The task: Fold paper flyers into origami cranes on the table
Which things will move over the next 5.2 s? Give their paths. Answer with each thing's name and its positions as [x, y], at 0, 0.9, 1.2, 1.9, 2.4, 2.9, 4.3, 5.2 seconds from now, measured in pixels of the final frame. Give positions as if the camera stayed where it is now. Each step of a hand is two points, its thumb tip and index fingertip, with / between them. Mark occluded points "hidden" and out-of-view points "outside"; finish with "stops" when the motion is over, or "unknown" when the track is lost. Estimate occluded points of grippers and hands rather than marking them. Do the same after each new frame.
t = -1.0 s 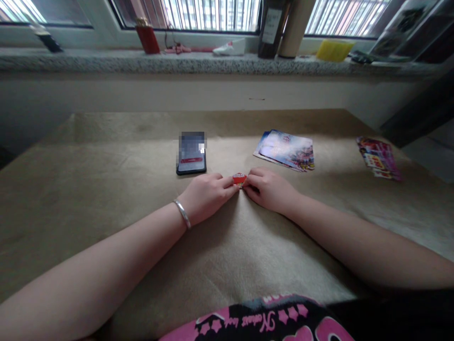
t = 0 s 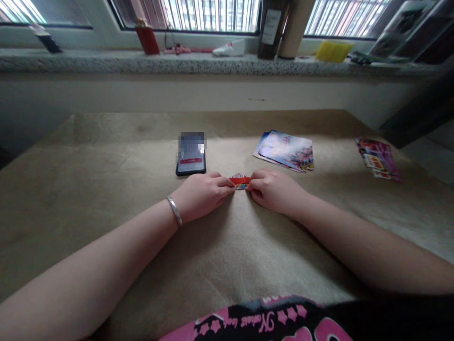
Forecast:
left hand: [227, 194]/[234, 192] [228, 195]/[229, 193] [228, 195]/[232, 191] [227, 194]/[231, 194] [231, 193]/[241, 188] [227, 190]/[236, 183] [235, 198]/[239, 180] [233, 190]/[237, 184]
right hand: [252, 191]/[249, 194] [255, 190]/[254, 192] [254, 193]/[241, 188] [253, 191]/[250, 193] [253, 184]/[247, 183] [253, 184]/[243, 188] [241, 189]/[239, 185] [240, 192]/[240, 191]

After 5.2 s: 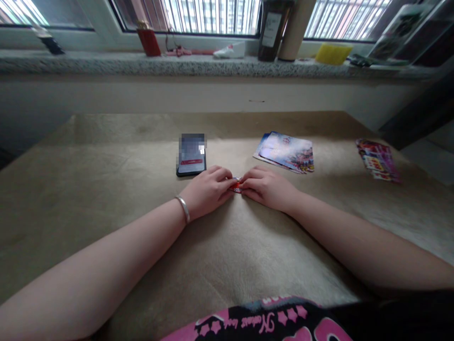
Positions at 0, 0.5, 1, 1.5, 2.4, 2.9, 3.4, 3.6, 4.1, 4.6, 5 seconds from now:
left hand: [235, 190]/[238, 185] [238, 190]/[232, 190] [233, 191]/[227, 193] [233, 190]/[227, 191] [229, 191]/[234, 188] [231, 190]/[235, 188] [231, 192]/[235, 188] [231, 193]/[236, 189] [230, 193]/[236, 190] [230, 192]/[229, 194] [228, 193]/[227, 195]
right hand: [241, 192]/[241, 191] [242, 191]/[242, 191] [239, 192]/[242, 192] [240, 188]/[242, 189] [244, 184]/[243, 185] [243, 188]/[243, 188] [244, 186]/[244, 188] [244, 186]/[244, 188] [245, 188]/[242, 190] [247, 188]/[245, 190] [250, 188]/[246, 191]

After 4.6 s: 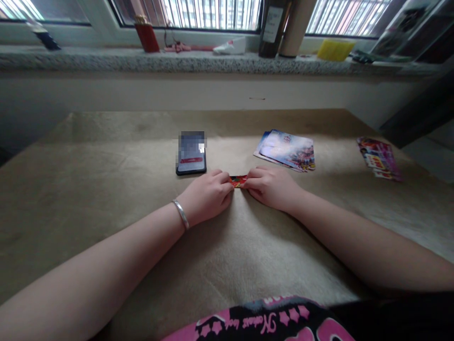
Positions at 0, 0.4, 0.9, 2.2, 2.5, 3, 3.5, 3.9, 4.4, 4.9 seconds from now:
left hand: [231, 191]/[230, 193] [228, 192]/[227, 194] [226, 192]/[230, 193] [230, 190]/[237, 188] [233, 191]/[236, 189] [230, 185]/[236, 173] [233, 186]/[236, 186] [231, 180]/[234, 178] [230, 181]/[232, 181] [232, 181]/[232, 183]
right hand: [247, 187]/[245, 189] [251, 187]/[246, 190] [254, 188]/[251, 192] [245, 188]/[248, 186] [242, 188]/[244, 186] [242, 184]/[243, 186] [241, 183]/[241, 183] [241, 176]/[240, 179] [240, 177]/[240, 178] [244, 182]/[244, 180]

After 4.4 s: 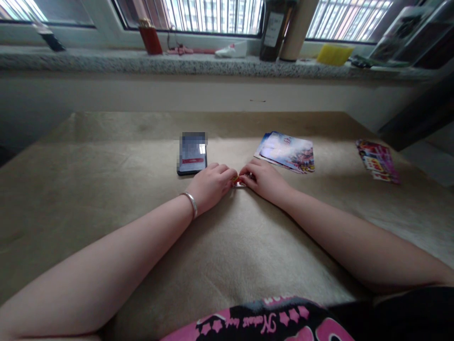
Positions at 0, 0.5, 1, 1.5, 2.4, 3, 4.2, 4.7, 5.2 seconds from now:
left hand: [231, 181]/[233, 181] [233, 181]/[233, 183] [235, 185]/[230, 187] [237, 187]/[232, 188] [235, 186]/[231, 188] [230, 183]/[237, 175] [237, 187]/[244, 187] [239, 190]/[242, 189] [232, 182]/[238, 185]
right hand: [241, 177]/[241, 178] [244, 183]/[245, 180] [241, 187]/[243, 185] [241, 187]/[242, 187] [245, 187]/[248, 189] [251, 182]/[246, 177] [249, 184]/[247, 184] [249, 182]/[250, 187] [245, 185]/[243, 179]

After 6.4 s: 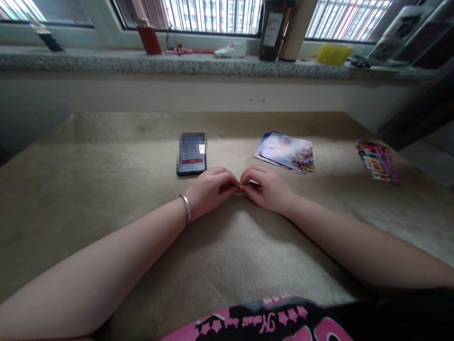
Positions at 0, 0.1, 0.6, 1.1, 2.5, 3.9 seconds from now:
left hand: [238, 188]/[236, 188] [236, 186]/[234, 185] [232, 183]/[236, 184] [235, 189]/[238, 188] [233, 190]/[237, 190] [237, 207]/[242, 193]

